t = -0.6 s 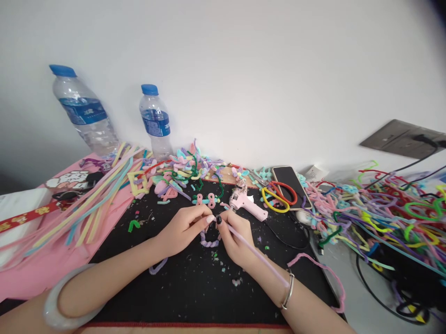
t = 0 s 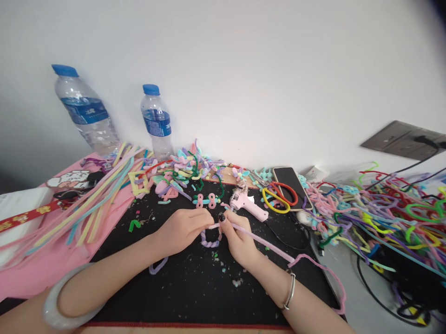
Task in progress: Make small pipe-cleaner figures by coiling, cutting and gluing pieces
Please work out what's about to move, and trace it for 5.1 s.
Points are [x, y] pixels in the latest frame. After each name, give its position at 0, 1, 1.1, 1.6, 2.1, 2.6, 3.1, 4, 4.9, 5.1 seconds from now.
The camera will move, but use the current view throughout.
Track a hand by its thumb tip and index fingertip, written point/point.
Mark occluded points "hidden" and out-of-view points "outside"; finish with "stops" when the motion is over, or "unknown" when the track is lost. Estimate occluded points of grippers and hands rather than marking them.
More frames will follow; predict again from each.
long lilac pipe cleaner: [255, 238] [247, 212] [247, 212] [248, 224] [229, 238] [225, 235] [222, 236] [222, 236] [222, 232] [222, 232]
left hand: [208, 222]/[211, 231] [209, 215]/[213, 216] [208, 214]/[213, 216] [211, 209]/[214, 213] [207, 204]/[209, 210] [205, 205]/[206, 212] stops
right hand: [222, 218]/[225, 235] [231, 206]/[231, 220] [230, 206]/[231, 220] [226, 215]/[226, 226] [228, 214]/[226, 208] [250, 209]/[250, 195] [244, 211]/[243, 207] [236, 217]/[235, 212] [235, 218]/[232, 212] [235, 218]/[231, 210]

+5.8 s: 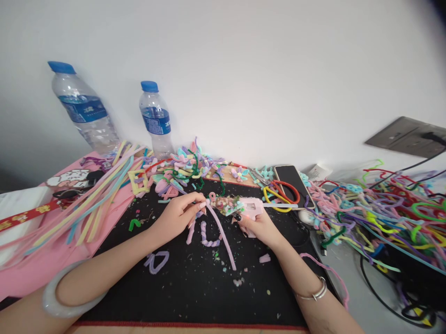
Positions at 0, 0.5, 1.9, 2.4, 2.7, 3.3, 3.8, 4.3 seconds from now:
pink hot glue gun: [246, 207] [247, 207] [246, 207] [246, 207] [245, 207] [245, 207] [249, 205] [251, 197]
right hand: [236, 216]/[234, 210] [238, 215]/[236, 212] [236, 217]/[233, 210] [236, 216]/[234, 211] [236, 217]/[235, 211] [236, 218]/[235, 214] [240, 214]/[241, 212] [257, 205]/[253, 190]

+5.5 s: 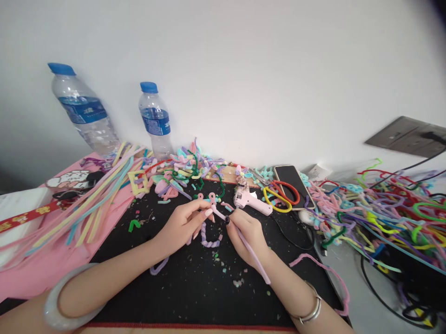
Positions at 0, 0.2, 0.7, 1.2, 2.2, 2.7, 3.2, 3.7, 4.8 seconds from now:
long lilac pipe cleaner: [244, 240] [243, 241] [243, 241] [246, 241] [248, 244] [246, 250] [249, 239] stops
left hand: [210, 209]/[211, 217] [210, 209]/[211, 217] [210, 209]/[211, 217] [211, 213]/[211, 220] [212, 230]/[218, 237] [213, 234]/[217, 241] [212, 219]/[216, 225] [212, 222]/[214, 229] [214, 217]/[214, 227]
right hand: [231, 221]/[234, 234] [229, 222]/[231, 235] [228, 223]/[229, 235] [232, 222]/[228, 231] [232, 223]/[227, 234] [227, 227]/[225, 237] [234, 218]/[231, 229] stops

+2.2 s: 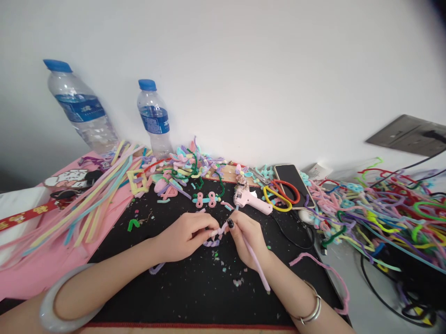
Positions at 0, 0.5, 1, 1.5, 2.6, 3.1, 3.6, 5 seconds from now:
long lilac pipe cleaner: [248, 244] [246, 249] [249, 238] [246, 240] [247, 238] [248, 237] [253, 235] [254, 235]
left hand: [212, 230]/[218, 236] [212, 234]/[217, 241] [212, 218]/[215, 224] [212, 221]/[214, 229] [214, 217]/[214, 227] [212, 214]/[213, 224] [211, 215]/[203, 220] [208, 212]/[196, 225]
right hand: [232, 223]/[227, 234] [227, 226]/[225, 236] [234, 217]/[231, 228] [230, 221]/[228, 232] [231, 218]/[228, 229] [234, 216]/[231, 227] [239, 212]/[235, 224] [239, 212]/[237, 226]

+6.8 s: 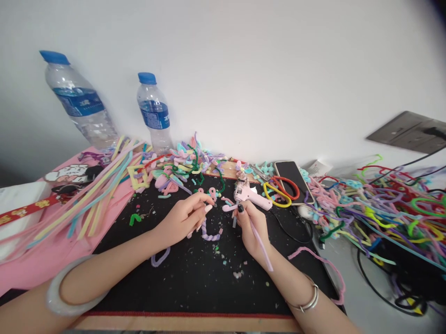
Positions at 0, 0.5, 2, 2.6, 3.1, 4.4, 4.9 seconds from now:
long lilac pipe cleaner: [254, 230] [254, 229] [244, 234] [239, 238] [241, 236] [220, 222] [220, 223]
left hand: [208, 206]/[212, 208] [212, 217]/[199, 220] [217, 214]/[217, 216] [216, 208]/[218, 212] [216, 210]/[218, 216] [209, 203]/[210, 208] [209, 203]/[210, 208]
right hand: [240, 208]/[237, 220] [241, 207]/[237, 220] [233, 214]/[227, 219] [229, 219]/[224, 225] [231, 217]/[224, 223] [253, 203]/[252, 186] [250, 200]/[248, 194]

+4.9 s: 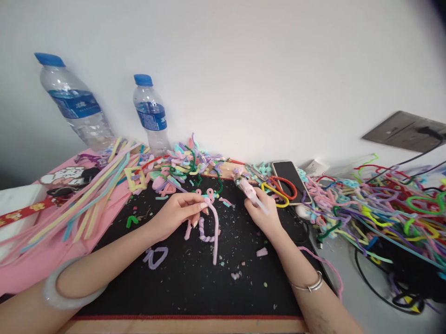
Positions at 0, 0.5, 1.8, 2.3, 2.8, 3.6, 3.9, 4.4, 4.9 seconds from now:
long lilac pipe cleaner: [217, 224] [216, 223] [217, 223] [217, 223] [217, 223] [220, 225] [217, 228] [215, 241] [215, 242]
pink hot glue gun: [247, 189] [248, 196] [246, 201] stops
left hand: [207, 204]/[208, 209] [208, 203]/[207, 208] [207, 204]/[207, 210] [207, 204]/[207, 211] [208, 205]/[207, 210] [209, 207]/[207, 214] [210, 208]/[207, 212] [211, 215]/[210, 219] [211, 215]/[210, 220]
right hand: [248, 200]/[246, 194] [243, 204]/[242, 204] [240, 209]/[238, 211] [240, 209]/[238, 212] [241, 208]/[238, 214] [241, 207]/[238, 213] [244, 208]/[239, 215] [242, 210]/[238, 218] [242, 211]/[237, 219]

